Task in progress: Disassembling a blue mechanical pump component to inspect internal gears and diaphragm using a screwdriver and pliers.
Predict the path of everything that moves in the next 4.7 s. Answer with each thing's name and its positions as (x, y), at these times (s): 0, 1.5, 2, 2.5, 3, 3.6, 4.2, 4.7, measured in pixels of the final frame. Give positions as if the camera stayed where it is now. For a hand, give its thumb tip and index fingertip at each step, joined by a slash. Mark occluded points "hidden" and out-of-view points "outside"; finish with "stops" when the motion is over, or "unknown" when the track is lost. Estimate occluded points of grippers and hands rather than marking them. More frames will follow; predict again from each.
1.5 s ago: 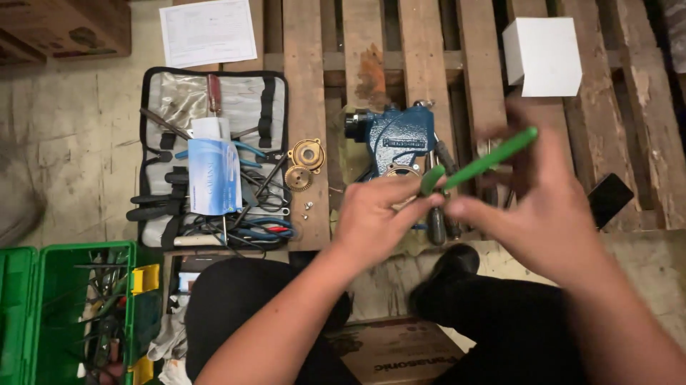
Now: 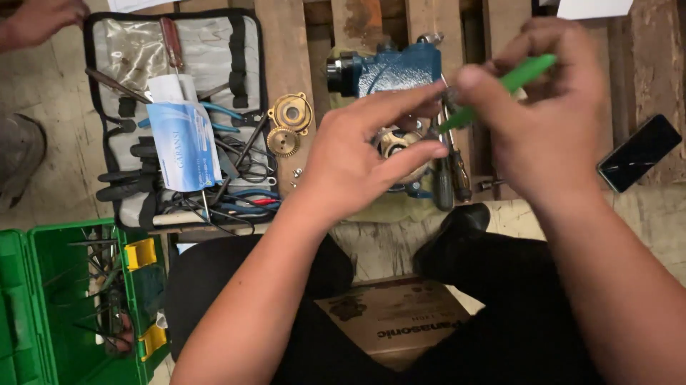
green-handled pliers: (439, 127) (418, 130) (425, 138) (417, 133) (417, 133) (428, 124) stops
left hand: (444, 157)/(439, 85) (406, 146)/(408, 118) (411, 164)/(421, 139) (403, 147)/(412, 123) (405, 146)/(412, 117) (419, 137)/(421, 98) (419, 126)/(424, 89) (422, 132)/(427, 98)
right hand: (468, 79)/(516, 50) (480, 71)/(475, 42) (491, 85)/(486, 75) (489, 85)/(484, 75) (488, 82)/(486, 73) (499, 67)/(491, 59) (500, 59)/(485, 60) (505, 58)/(482, 61)

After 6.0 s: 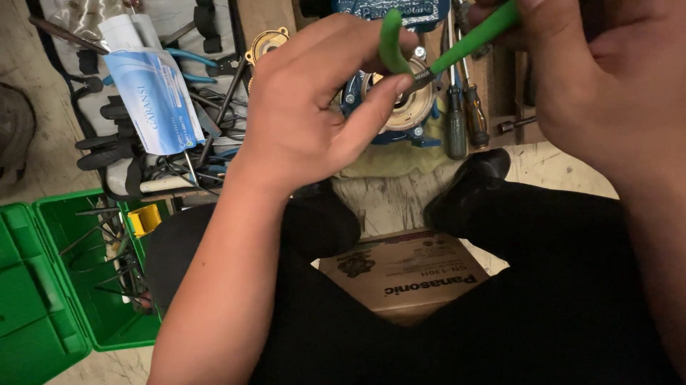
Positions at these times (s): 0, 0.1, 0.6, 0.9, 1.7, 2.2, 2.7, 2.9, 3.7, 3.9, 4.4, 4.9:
green-handled pliers: (420, 75) (419, 75) (423, 73) (420, 78) (420, 90) (420, 94) (430, 82) (439, 75) (435, 68) (435, 70) (433, 81) (452, 77)
left hand: (404, 82)/(411, 37) (402, 84)/(410, 46) (402, 98)/(413, 63) (400, 97)/(411, 66) (392, 116)/(407, 93) (395, 118)/(407, 95) (416, 100)/(431, 64) (426, 94)/(433, 40) (425, 79)/(427, 22) (424, 78)/(426, 20) (422, 94)/(432, 42) (439, 100)/(450, 64)
right hand: outside outside outside outside (507, 20)/(498, 4) (509, 31)/(496, 20) outside/(524, 34) (552, 6)/(518, 11) (539, 32)/(530, 24) (535, 30)/(529, 31) (556, 21)/(521, 21) (557, 1)/(513, 17)

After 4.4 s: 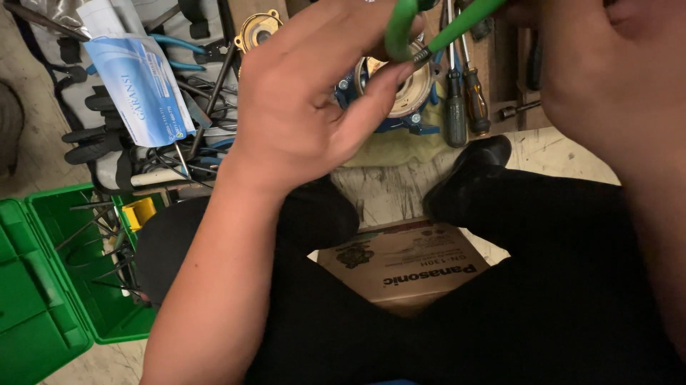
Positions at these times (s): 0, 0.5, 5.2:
green-handled pliers: (419, 52) (438, 47) hidden
left hand: (406, 67)/(413, 4) (425, 72)/(433, 29) (479, 174)/(488, 147)
right hand: outside outside (362, 24)/outside

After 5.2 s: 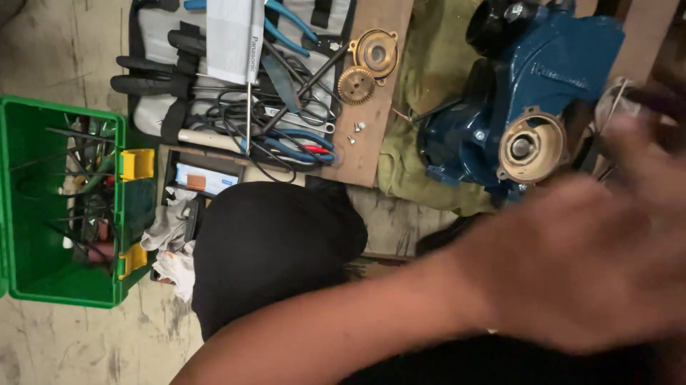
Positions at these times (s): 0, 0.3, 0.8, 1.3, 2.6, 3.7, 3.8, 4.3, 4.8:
green-handled pliers: hidden (466, 21) (470, 9) (410, 59) (432, 56) (518, 12) (545, 47) (566, 131) (570, 179)
blue Panasonic water pump: (536, 96) (522, 97) (545, 167) (547, 172) (554, 153) (528, 123) (527, 122) (587, 124) (587, 124)
left hand: (658, 283)/(682, 268) (458, 65)/(466, 9) (459, 28)/outside (446, 32)/outside (419, 24)/outside (500, 8)/outside (527, 44)/outside (556, 112)/(585, 48) (575, 177)/(615, 138)
right hand: (571, 119)/(643, 77) (472, 151)/(593, 74) (539, 226)/(621, 155) (548, 241)/(616, 161) (549, 236)/(628, 147) (441, 157)/(548, 105) (438, 163)/(544, 105) (582, 175)/(597, 114) (676, 147)/(674, 124)

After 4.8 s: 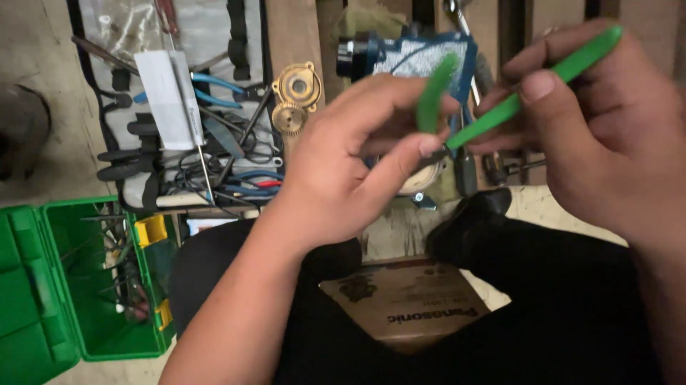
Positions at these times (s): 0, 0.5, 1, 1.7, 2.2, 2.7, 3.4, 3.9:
green-handled pliers: (442, 145) (422, 138) (417, 146) (409, 150) (414, 149) (415, 146) (426, 147) (418, 153)
left hand: (430, 145)/(444, 100) (408, 148)/(419, 123) (398, 168)/(407, 151) (385, 172)/(394, 158) (390, 171)/(399, 160) (394, 171)/(404, 151) (404, 174)/(417, 161) (388, 176)/(389, 179)
right hand: (535, 84)/(530, 62) (498, 87)/(477, 80) (480, 110)/(468, 106) (467, 130)/(464, 131) (476, 127)/(476, 119) (486, 121)/(472, 118) (493, 125)/(481, 120) (466, 136)/(473, 149)

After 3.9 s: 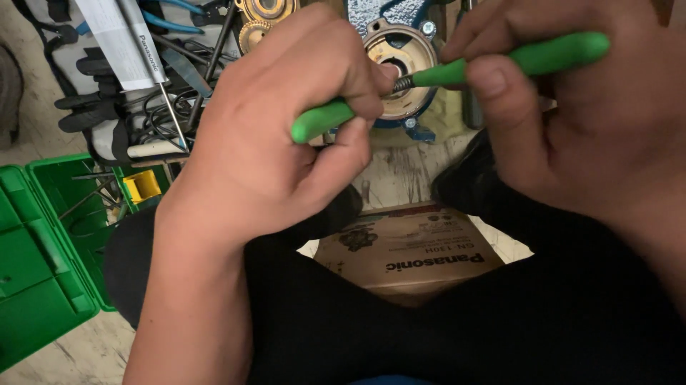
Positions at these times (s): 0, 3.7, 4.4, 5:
green-handled pliers: (399, 84) (407, 78) (403, 79) (414, 81)
left hand: (358, 121)/(353, 124) (375, 115)/(371, 107) (371, 120)/(370, 108) (382, 133)/(391, 105)
right hand: (468, 52)/(479, 73) (484, 30)/(482, 47) (483, 36)/(483, 37) (476, 47)/(471, 69)

